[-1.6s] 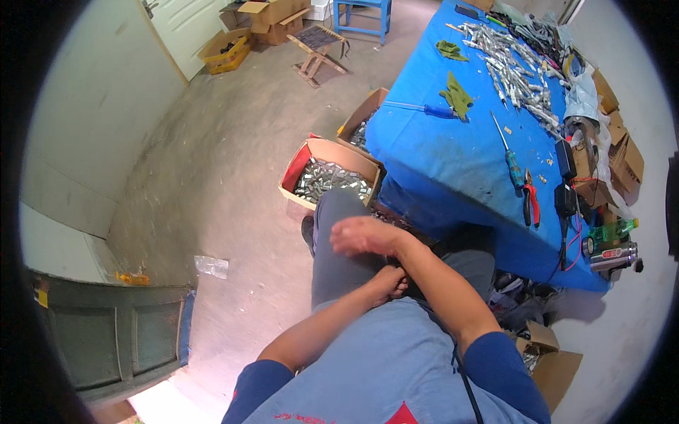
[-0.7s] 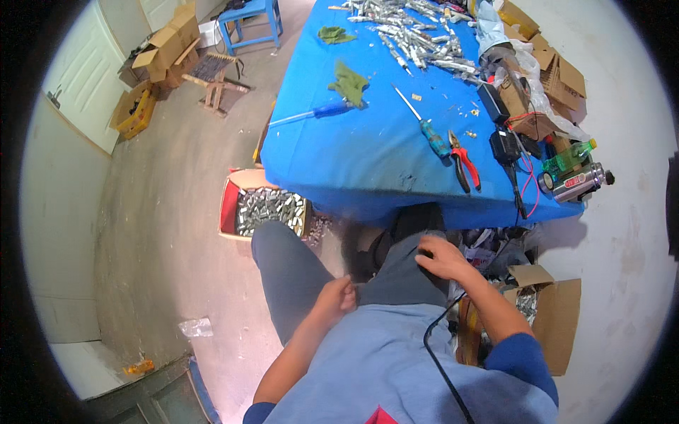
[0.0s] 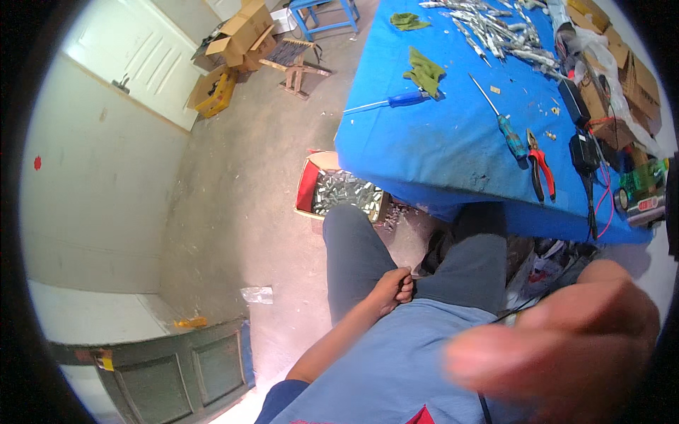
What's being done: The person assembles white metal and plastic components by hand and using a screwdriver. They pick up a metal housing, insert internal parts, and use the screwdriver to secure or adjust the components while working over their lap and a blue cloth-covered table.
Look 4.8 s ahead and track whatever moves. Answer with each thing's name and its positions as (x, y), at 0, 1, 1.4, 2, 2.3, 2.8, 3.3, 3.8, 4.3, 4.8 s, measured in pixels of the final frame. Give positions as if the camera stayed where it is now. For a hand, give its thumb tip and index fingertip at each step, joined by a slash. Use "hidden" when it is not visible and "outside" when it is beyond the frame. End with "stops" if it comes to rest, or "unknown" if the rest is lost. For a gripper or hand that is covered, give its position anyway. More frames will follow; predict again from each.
white and metal motor assembly: hidden hidden hidden (505, 45) (500, 45) (511, 56) (470, 174) (415, 238) (411, 253) (428, 253)
left hand: (412, 268)/(407, 281) (417, 262)/(412, 271) (419, 258)/(414, 266) (422, 247)/(420, 254) (420, 249)/(420, 256) (420, 245)/(420, 250) (420, 235)/(418, 248) (408, 244)/(419, 267) (411, 253)/(425, 266) (420, 256)/(426, 276)
right hand: (457, 377)/(471, 353) (530, 380)/(508, 356) (536, 125)/(532, 120) (510, 71)/(512, 73) (505, 65)/(510, 68) (530, 86)/(528, 89) (492, 219)/(486, 219) (433, 267)/(430, 268) (431, 284)/(426, 283) (439, 283)/(434, 284)

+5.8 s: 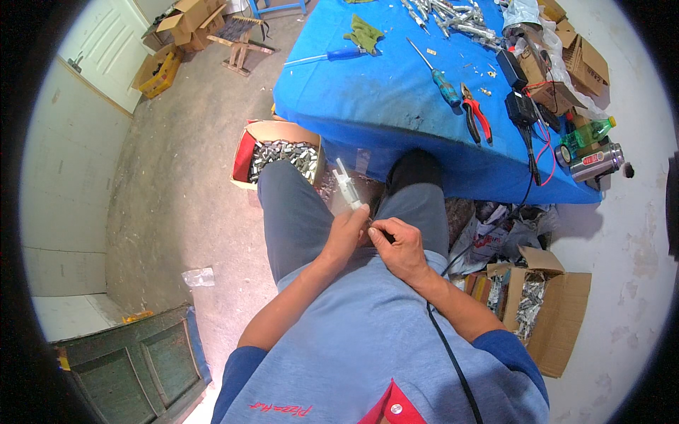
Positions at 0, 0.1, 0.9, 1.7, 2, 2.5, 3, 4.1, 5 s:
white and metal motor assembly: (349, 192) (347, 192) (363, 205) (370, 208) (370, 207) (375, 203) (380, 205) (392, 179) (377, 134)
teal-handled screwdriver: (436, 74) (436, 74) (436, 74) (436, 74) (436, 74) (436, 74) (436, 74) (436, 74) (444, 89)
left hand: (364, 205)/(370, 223) (364, 206)/(369, 223) (377, 220)/(375, 233) (381, 230)/(384, 233) (386, 226)/(383, 234) (377, 218)/(375, 234) (384, 221)/(379, 232) (393, 195)/(383, 208) (381, 149)/(374, 159)
right hand: (374, 231)/(375, 228) (373, 230)/(374, 228) (383, 212)/(378, 206) (374, 211)/(374, 208) (382, 202)/(377, 204) (382, 186)/(379, 186) (387, 184)/(384, 191) (455, 141)/(457, 134) (451, 95)/(460, 94)

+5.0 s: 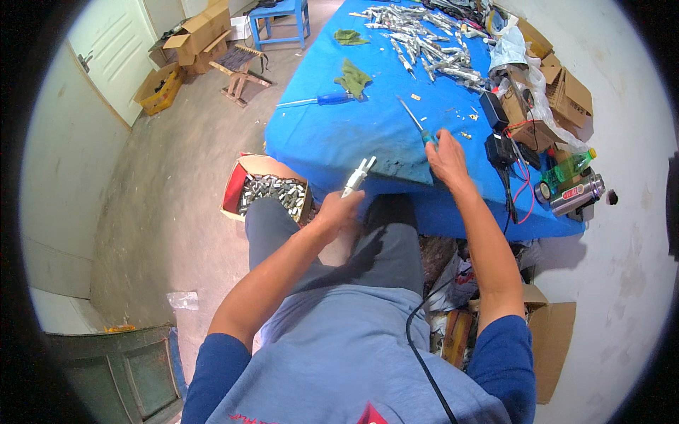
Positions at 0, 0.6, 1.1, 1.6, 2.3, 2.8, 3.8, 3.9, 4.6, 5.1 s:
white and metal motor assembly: (356, 179) (356, 175) (354, 175) (350, 174) (346, 166) (343, 165) (347, 166) (346, 165) (355, 162) (355, 161)
teal-handled screwdriver: (424, 134) (414, 220) (410, 217) (411, 211) (404, 200) (388, 194) (395, 179) (394, 180) (413, 183) (411, 186)
left hand: (361, 193)/(354, 202) (361, 190)/(352, 200) (361, 191)/(352, 200) (357, 190)/(350, 198) (352, 182)/(348, 192) (348, 182)/(344, 194) (351, 183)/(343, 195) (350, 183)/(342, 195) (358, 170)/(353, 184) (358, 171)/(353, 187)
right hand: (430, 140)/(440, 138) (433, 242)/(433, 225) (432, 238)/(431, 221) (435, 223)/(428, 213) (426, 218)/(420, 199) (409, 207)/(407, 194) (419, 185)/(409, 172) (416, 187)/(406, 174) (435, 194)/(426, 181) (432, 200)/(425, 187)

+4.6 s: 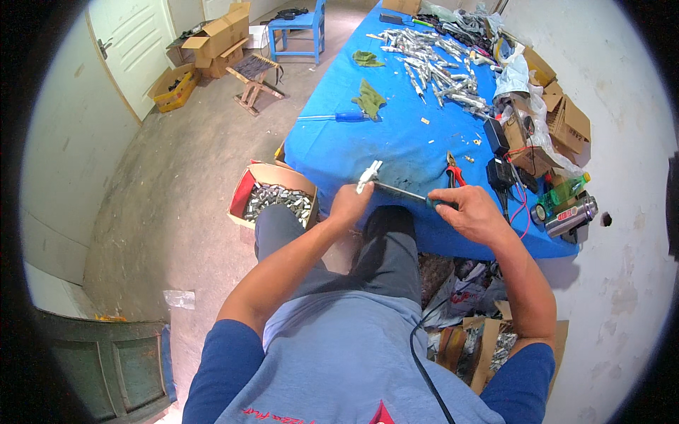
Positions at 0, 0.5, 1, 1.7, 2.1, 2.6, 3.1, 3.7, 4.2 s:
white and metal motor assembly: (368, 177) (367, 176) (364, 175) (360, 171) (360, 168) (359, 166) (356, 167) (350, 163) (350, 163)
teal-handled screwdriver: (423, 198) (421, 200) (408, 200) (401, 212) (395, 209) (398, 210) (399, 203) (389, 197) (404, 175)
left hand: (371, 185)/(364, 198) (370, 186)/(364, 201) (369, 183)/(359, 196) (366, 180)/(359, 193) (368, 177)/(359, 191) (367, 178)/(359, 191) (365, 176)/(358, 192) (359, 174)/(353, 189) (360, 172)/(352, 188)
right hand: (442, 208)/(434, 197) (439, 214)/(433, 203) (426, 215)/(419, 203) (413, 230)/(412, 214) (403, 229)/(404, 214) (412, 220)/(407, 213) (409, 215)/(408, 203) (396, 213)/(399, 202) (417, 178)/(409, 175)

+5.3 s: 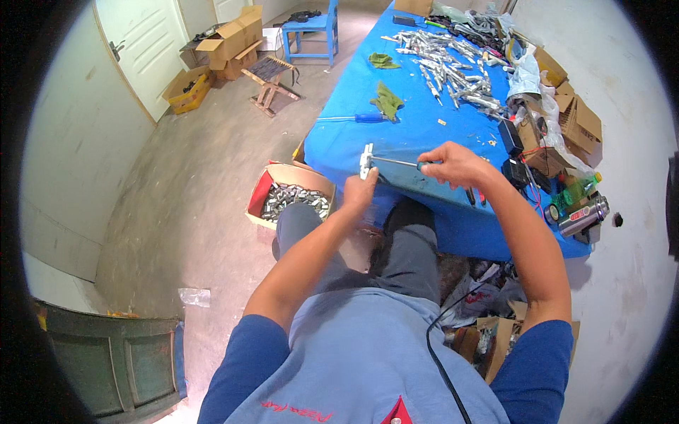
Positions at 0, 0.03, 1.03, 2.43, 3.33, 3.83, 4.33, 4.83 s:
white and metal motor assembly: (366, 162) (366, 163) (367, 167) (373, 169) (394, 159) (394, 171) (366, 139) (367, 165)
teal-handled screwdriver: (415, 165) (415, 166) (402, 157) (434, 185) (440, 197) (446, 159) (438, 148) (438, 148)
left hand: (375, 170)/(369, 189) (374, 169)/(370, 189) (373, 176)/(374, 201) (374, 178)/(365, 200) (394, 165)/(389, 192) (394, 177)/(392, 201) (373, 143)/(370, 163) (381, 172)/(374, 189)
right hand: (425, 171)/(422, 165) (425, 174)/(421, 166) (428, 176)/(416, 163) (458, 184)/(452, 186) (456, 214)/(450, 207) (443, 182)/(452, 169) (421, 96)/(420, 88) (386, 78)/(392, 64)

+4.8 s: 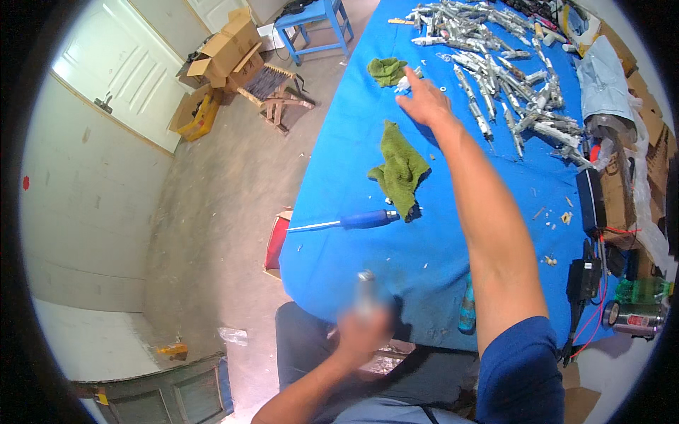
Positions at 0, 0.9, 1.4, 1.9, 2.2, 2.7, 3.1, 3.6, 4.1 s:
white and metal motor assembly: (366, 288) (358, 272) (364, 312) (383, 381) (395, 398) (406, 406) (403, 415) (386, 406) (377, 398)
white plastic pronged frame: (407, 82) (469, 415) hidden hidden hidden hidden hidden hidden hidden
small white end piece: hidden hidden hidden (376, 394) (389, 411) (398, 418) outside outside (394, 419)
left hand: (383, 310)/(376, 321) (372, 292)/(365, 308) (377, 327)/(371, 338) (393, 397)/(390, 395) (404, 419)/(395, 416) outside (368, 397)/(375, 408) (385, 396)/(386, 407) (374, 387)/(387, 401)
right hand: (401, 98)/(408, 69) (439, 420)/(465, 419) outside (386, 396)/(371, 388) (400, 409)/(385, 402) (411, 415)/(397, 406) (409, 423)/(401, 418) (395, 421)/(390, 419) (407, 414)/(386, 409)

